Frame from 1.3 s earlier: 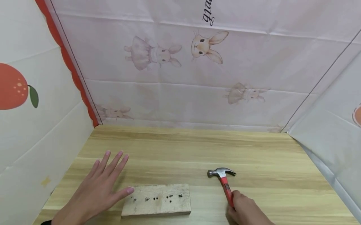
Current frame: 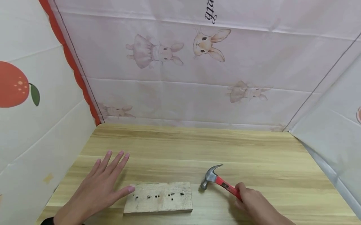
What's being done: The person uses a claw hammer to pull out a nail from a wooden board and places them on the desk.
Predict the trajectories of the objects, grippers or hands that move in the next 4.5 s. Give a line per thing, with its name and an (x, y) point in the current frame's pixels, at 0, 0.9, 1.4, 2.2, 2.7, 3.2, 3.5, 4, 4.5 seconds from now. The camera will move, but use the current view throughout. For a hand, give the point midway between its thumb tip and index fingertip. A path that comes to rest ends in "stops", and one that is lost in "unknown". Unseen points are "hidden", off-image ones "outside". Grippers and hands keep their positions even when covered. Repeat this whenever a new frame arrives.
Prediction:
red and black claw hammer: (237, 193) (253, 183) (244, 185) (227, 192) (224, 195) (223, 196) (222, 197) (223, 195) (223, 190)
right hand: (232, 196) (243, 183) (234, 182) (216, 188) (211, 192) (211, 195) (208, 199) (193, 224) (190, 224)

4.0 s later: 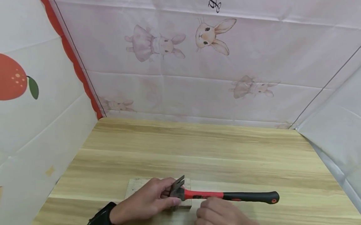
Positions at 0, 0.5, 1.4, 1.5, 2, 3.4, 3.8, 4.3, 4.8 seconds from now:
red and black claw hammer: (223, 196) (223, 190) (226, 191) (227, 191) (235, 196) (256, 200) (247, 188) (211, 165) (197, 163)
left hand: (178, 198) (178, 193) (179, 195) (179, 195) (188, 205) (148, 185) (151, 188) stops
right hand: (190, 224) (188, 223) (220, 179) (222, 178) (236, 191) (248, 197) (235, 184) (193, 171) (179, 169)

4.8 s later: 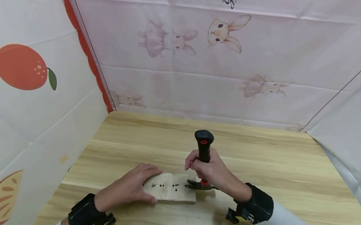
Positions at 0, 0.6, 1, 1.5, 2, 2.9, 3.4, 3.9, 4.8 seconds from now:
red and black claw hammer: (204, 161) (205, 162) (223, 163) (230, 166) (235, 167) (238, 170) (239, 170) (242, 171) (239, 175)
left hand: (158, 186) (158, 186) (158, 185) (158, 186) (158, 186) (158, 186) (158, 185) (159, 183) (182, 191)
right hand: (187, 166) (187, 166) (207, 164) (222, 167) (232, 166) (238, 165) (240, 164) (242, 164) (238, 172)

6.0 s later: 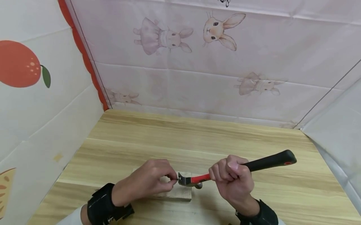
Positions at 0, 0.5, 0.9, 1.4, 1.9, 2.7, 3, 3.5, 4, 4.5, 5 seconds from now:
red and black claw hammer: (235, 171) (237, 174) (238, 175) (238, 175) (238, 175) (237, 175) (237, 175) (239, 176) (241, 178) (243, 175) (224, 160)
pale wooden board: (161, 184) (161, 184) (161, 184) (161, 184) (161, 184) (160, 183) (160, 183) (160, 183) (160, 183) (160, 182) (169, 178)
thin metal nail: (177, 180) (160, 172) (143, 185) hidden hidden hidden hidden (138, 208) stops
left hand: (173, 181) (161, 170) (143, 180) (137, 206) (134, 211) (132, 207) (133, 208) (137, 191) (143, 176) (144, 178) (152, 174)
right hand: (229, 168) (231, 173) (233, 173) (233, 173) (233, 173) (231, 173) (231, 173) (233, 174) (237, 176) (238, 173) (217, 160)

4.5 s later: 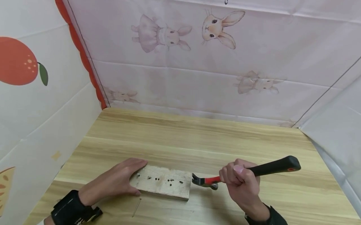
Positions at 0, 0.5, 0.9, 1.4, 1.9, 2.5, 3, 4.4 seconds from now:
red and black claw hammer: (242, 174) (222, 159) (203, 150) (186, 149) (175, 147) (164, 149) (162, 151) (203, 142)
pale wooden board: (159, 181) (168, 177) (176, 176) (183, 177) stops
thin metal nail: (149, 178) (149, 178) (149, 178) (149, 178) (149, 178) (149, 178) hidden (176, 167)
left hand: (142, 177) (151, 173) (158, 173) (164, 174) stops
right hand: (236, 172) (215, 159) (192, 154) (177, 155) (166, 155) (157, 156) (156, 158) (195, 142)

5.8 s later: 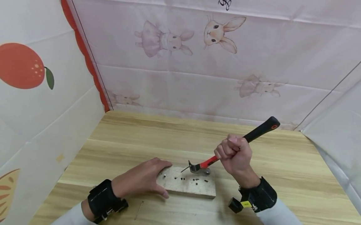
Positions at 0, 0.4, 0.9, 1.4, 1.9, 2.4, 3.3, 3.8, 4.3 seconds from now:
red and black claw hammer: (232, 148) (233, 153) (231, 157) (232, 163) (237, 167) (237, 167) (237, 169) (237, 169) (215, 162)
thin metal nail: (185, 169) (183, 174) (183, 178) (181, 178) (158, 174) hidden hidden (152, 211) (152, 211)
left hand: (168, 179) (177, 175) (181, 182) (180, 179) (157, 177) (148, 199) (146, 206) (148, 199) (158, 173)
right hand: (230, 144) (231, 149) (228, 155) (228, 162) (231, 167) (231, 168) (231, 170) (231, 169) (208, 162)

